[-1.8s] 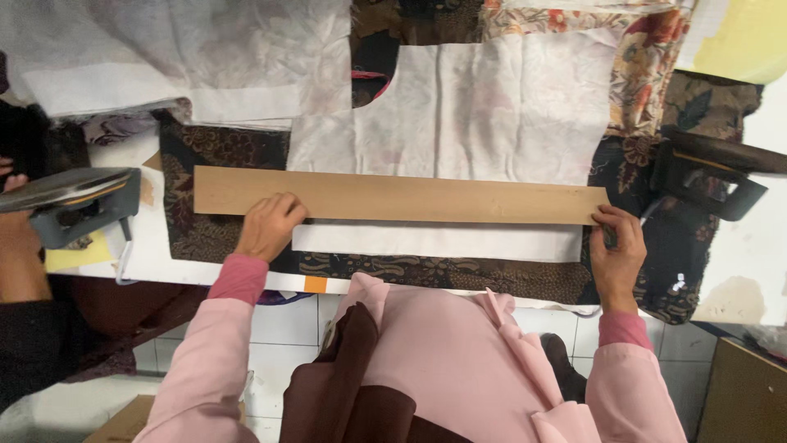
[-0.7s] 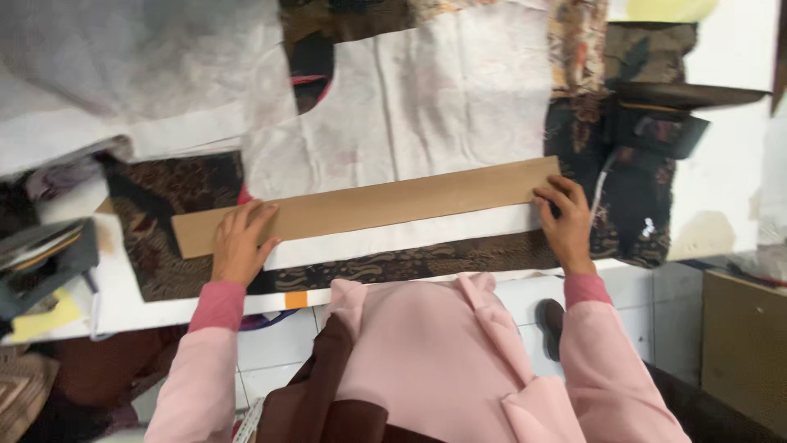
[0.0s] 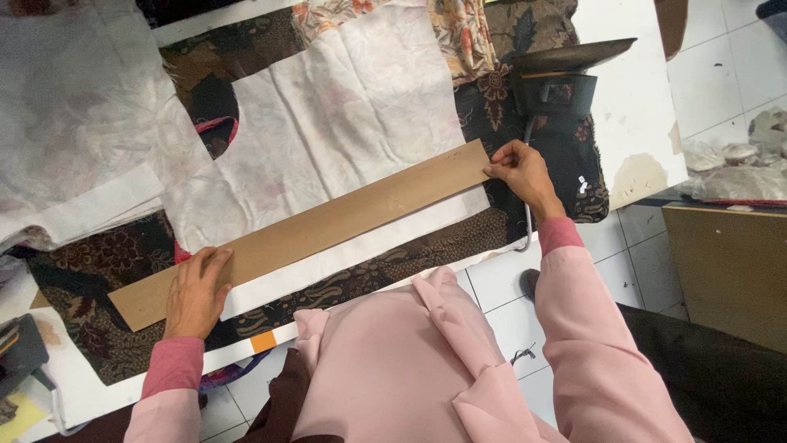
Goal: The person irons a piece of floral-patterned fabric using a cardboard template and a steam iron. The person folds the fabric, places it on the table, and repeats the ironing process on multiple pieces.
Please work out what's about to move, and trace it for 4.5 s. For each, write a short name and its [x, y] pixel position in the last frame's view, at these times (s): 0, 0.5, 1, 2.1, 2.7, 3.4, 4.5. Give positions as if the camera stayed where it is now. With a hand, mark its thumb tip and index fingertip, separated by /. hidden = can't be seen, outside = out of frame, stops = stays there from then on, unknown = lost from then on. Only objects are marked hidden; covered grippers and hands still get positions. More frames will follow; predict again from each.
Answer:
left hand: [228, 290]/[228, 250] [225, 288]/[229, 248] [223, 290]/[229, 248] [285, 299]/[278, 266] [305, 292]/[293, 261] [304, 282]/[303, 268] [285, 275]/[280, 269]
right hand: [488, 169]/[497, 162] [484, 162]/[498, 147] [480, 180]/[499, 161] [468, 177]/[469, 167] [417, 232]/[404, 210] [392, 247]/[390, 207] [399, 222]/[402, 216]

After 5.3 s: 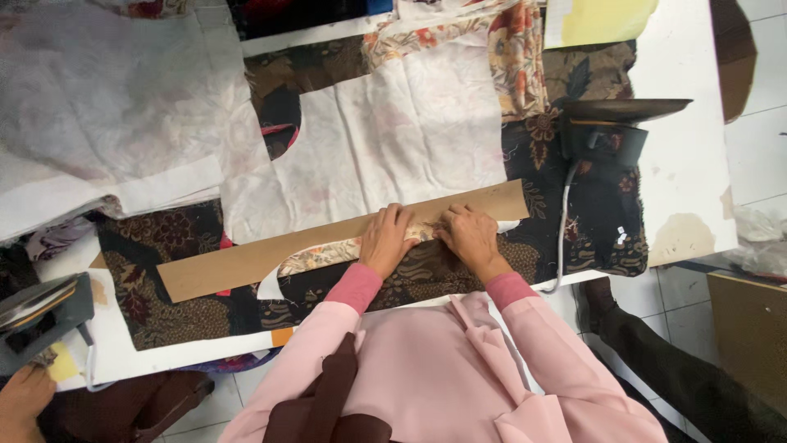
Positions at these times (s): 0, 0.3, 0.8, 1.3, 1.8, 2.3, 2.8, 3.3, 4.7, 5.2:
brown cardboard strip: [350, 231] [356, 231] [351, 229] [350, 226] [346, 229] [338, 231] [336, 238] [333, 240] [331, 234] [320, 233]
steam iron: [606, 130] [606, 130] [606, 130] [606, 130] [593, 115] [519, 219] [515, 213] [466, 232] [412, 238] [409, 236]
floral fabric piece with white back: [375, 154] [378, 152] [371, 152] [370, 150] [365, 151] [359, 155] [359, 159] [361, 158] [364, 155] [358, 151]
left hand: [414, 241]/[409, 211] [424, 236]/[419, 209] [416, 224]/[432, 201] [427, 223]/[461, 217] [425, 224]/[458, 217] [425, 227]/[456, 217] [404, 222]/[423, 198] [400, 225]/[410, 204] [335, 260]/[325, 231] [281, 271]/[278, 242]
right hand: [436, 232]/[445, 220] [456, 235]/[464, 220] [509, 214]/[518, 203] [507, 210]/[520, 206] [588, 139]/[599, 139] [506, 245]/[518, 227] [490, 222]/[514, 213] [449, 257]/[461, 241] [385, 263]/[399, 251] [379, 260]/[395, 246]

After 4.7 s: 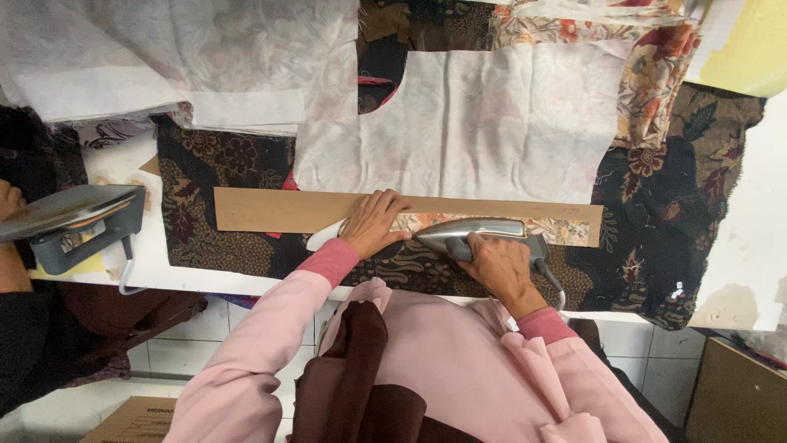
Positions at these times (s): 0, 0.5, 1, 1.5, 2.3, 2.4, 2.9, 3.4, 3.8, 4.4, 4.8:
brown cardboard strip: [409, 209] [396, 204] [388, 200] [379, 194] [384, 192] [384, 191] [387, 193] [399, 195] [411, 204] [417, 214] [417, 198]
steam iron: [480, 239] [475, 235] [419, 233] [418, 227] [392, 231] [379, 230] [371, 227] [421, 226] [525, 246] [720, 221] [717, 221]
floral fabric piece with white back: [465, 138] [460, 131] [454, 130] [446, 123] [446, 125] [445, 125] [443, 129] [449, 136] [466, 140] [483, 142] [483, 142]
left hand: [404, 236]/[406, 204] [347, 228]/[354, 198] [343, 224]/[351, 196] [309, 227]/[308, 193] [301, 205]/[303, 196] [301, 204]/[303, 196] [298, 206]/[303, 187] [298, 202]/[308, 186] [309, 205]/[318, 186] [264, 225]/[223, 229] [247, 215]/[245, 214]
right hand: [456, 258]/[475, 251] [450, 252]/[471, 245] [396, 257]/[410, 242] [389, 246]/[405, 234] [362, 250]/[377, 240] [352, 254]/[364, 239] [342, 243]/[356, 232] [396, 242]/[412, 231] [509, 257]/[530, 250] [736, 229]/[740, 224] [598, 233]/[616, 229]

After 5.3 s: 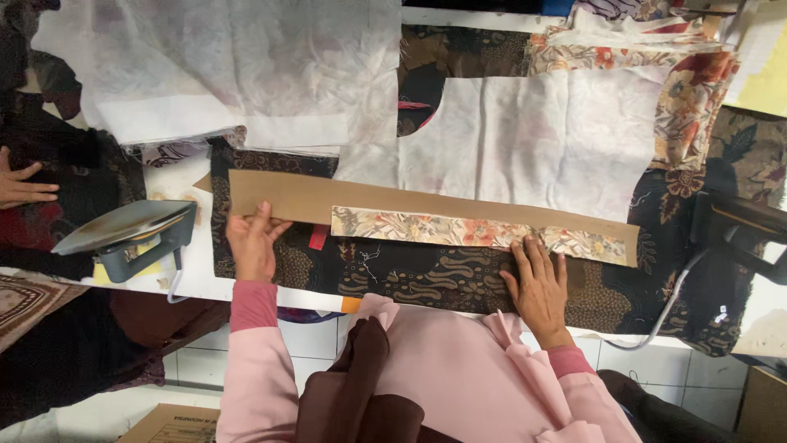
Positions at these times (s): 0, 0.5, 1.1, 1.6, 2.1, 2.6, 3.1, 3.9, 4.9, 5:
brown cardboard strip: [427, 209] [233, 55] [294, 103] stops
floral fabric piece with white back: [502, 155] [498, 157] [515, 168] [506, 176] [532, 174] [599, 180] [514, 199] [504, 211] [569, 223] [570, 224]
left hand: [263, 201]/[259, 195] [124, 165]/[136, 158] [428, 228]/[434, 216] [414, 260]/[426, 250] [417, 216]/[424, 206] [347, 217]/[361, 197] [368, 266]/[367, 250] [366, 263]/[361, 255] [497, 308]/[509, 298] [497, 306]/[507, 301]
right hand: [502, 273]/[516, 242] [523, 273]/[532, 253] [564, 277]/[568, 258] [570, 282]/[579, 266] [642, 249]/[641, 242] outside [617, 311]/[620, 297] [506, 301]/[500, 284] [603, 301]/[629, 290] [602, 304]/[633, 294]

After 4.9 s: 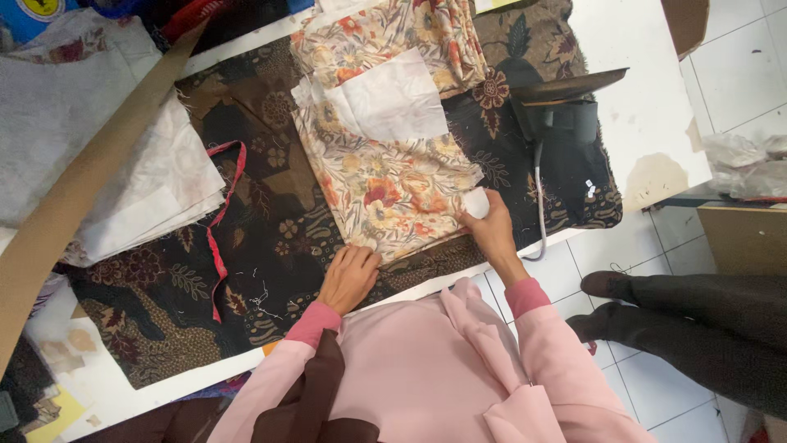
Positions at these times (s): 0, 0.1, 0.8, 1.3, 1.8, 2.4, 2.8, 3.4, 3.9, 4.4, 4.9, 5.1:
floral fabric piece with white back: [387, 166] [388, 166] [391, 166] [393, 162] [394, 157] [394, 175] [381, 213] [371, 197] [379, 246] [378, 213] [373, 217] [367, 212]
left hand: [375, 271]/[377, 258] [374, 270]/[376, 261] [370, 270]/[375, 263] [365, 265]/[369, 257] [367, 253]/[364, 243] [307, 252]/[309, 239] [260, 214]/[257, 194] [280, 313]/[279, 294] [341, 319]/[337, 312] [321, 219]/[313, 216] [322, 238]/[309, 241] [325, 249]/[302, 244]
right hand: [458, 212]/[477, 190] [458, 215]/[484, 191] [442, 250]/[436, 237] [448, 237]/[445, 226] [451, 242]/[453, 232] [491, 225]/[490, 208] [505, 190]/[499, 173] [498, 228]/[493, 211] [458, 280]/[456, 270] [393, 170]/[392, 161] [383, 163]/[384, 157] [397, 175]/[402, 143]

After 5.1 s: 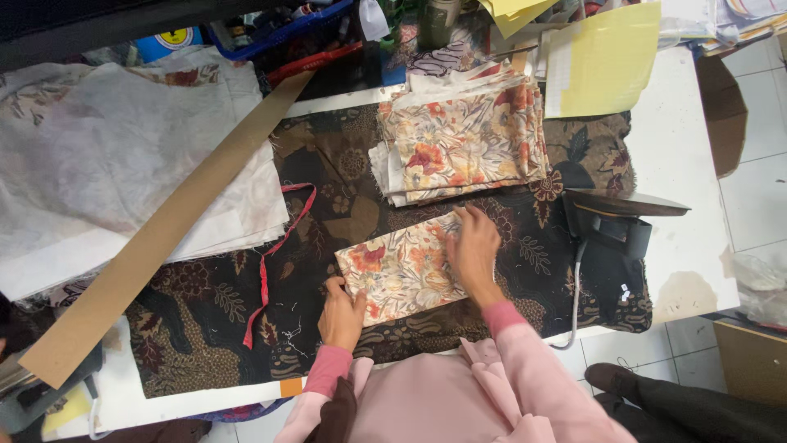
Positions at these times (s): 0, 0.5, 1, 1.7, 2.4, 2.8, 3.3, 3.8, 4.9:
floral fabric piece with white back: [409, 266] [401, 263] [453, 183] [473, 133] [479, 126] stops
floral fabric piece with white back: [129, 166] [129, 166] [129, 166] [129, 166] [126, 170] [124, 180] [134, 181] [325, 144] [459, 187]
left hand: [362, 291]/[341, 281] [367, 276]/[356, 273] [406, 184]/[396, 167] [416, 144]/[397, 129] [244, 229]/[243, 226] [241, 233]/[233, 233] [203, 242]/[194, 219] [107, 249]/[99, 238] [371, 230]/[358, 178]
right hand: [447, 239]/[459, 212] [442, 249]/[462, 234] [525, 162]/[537, 152] [527, 115]/[580, 81] [405, 238]/[411, 205] [259, 244]/[237, 219] [230, 231]/[225, 228] [432, 82]/[420, 74] [565, 272]/[571, 255]

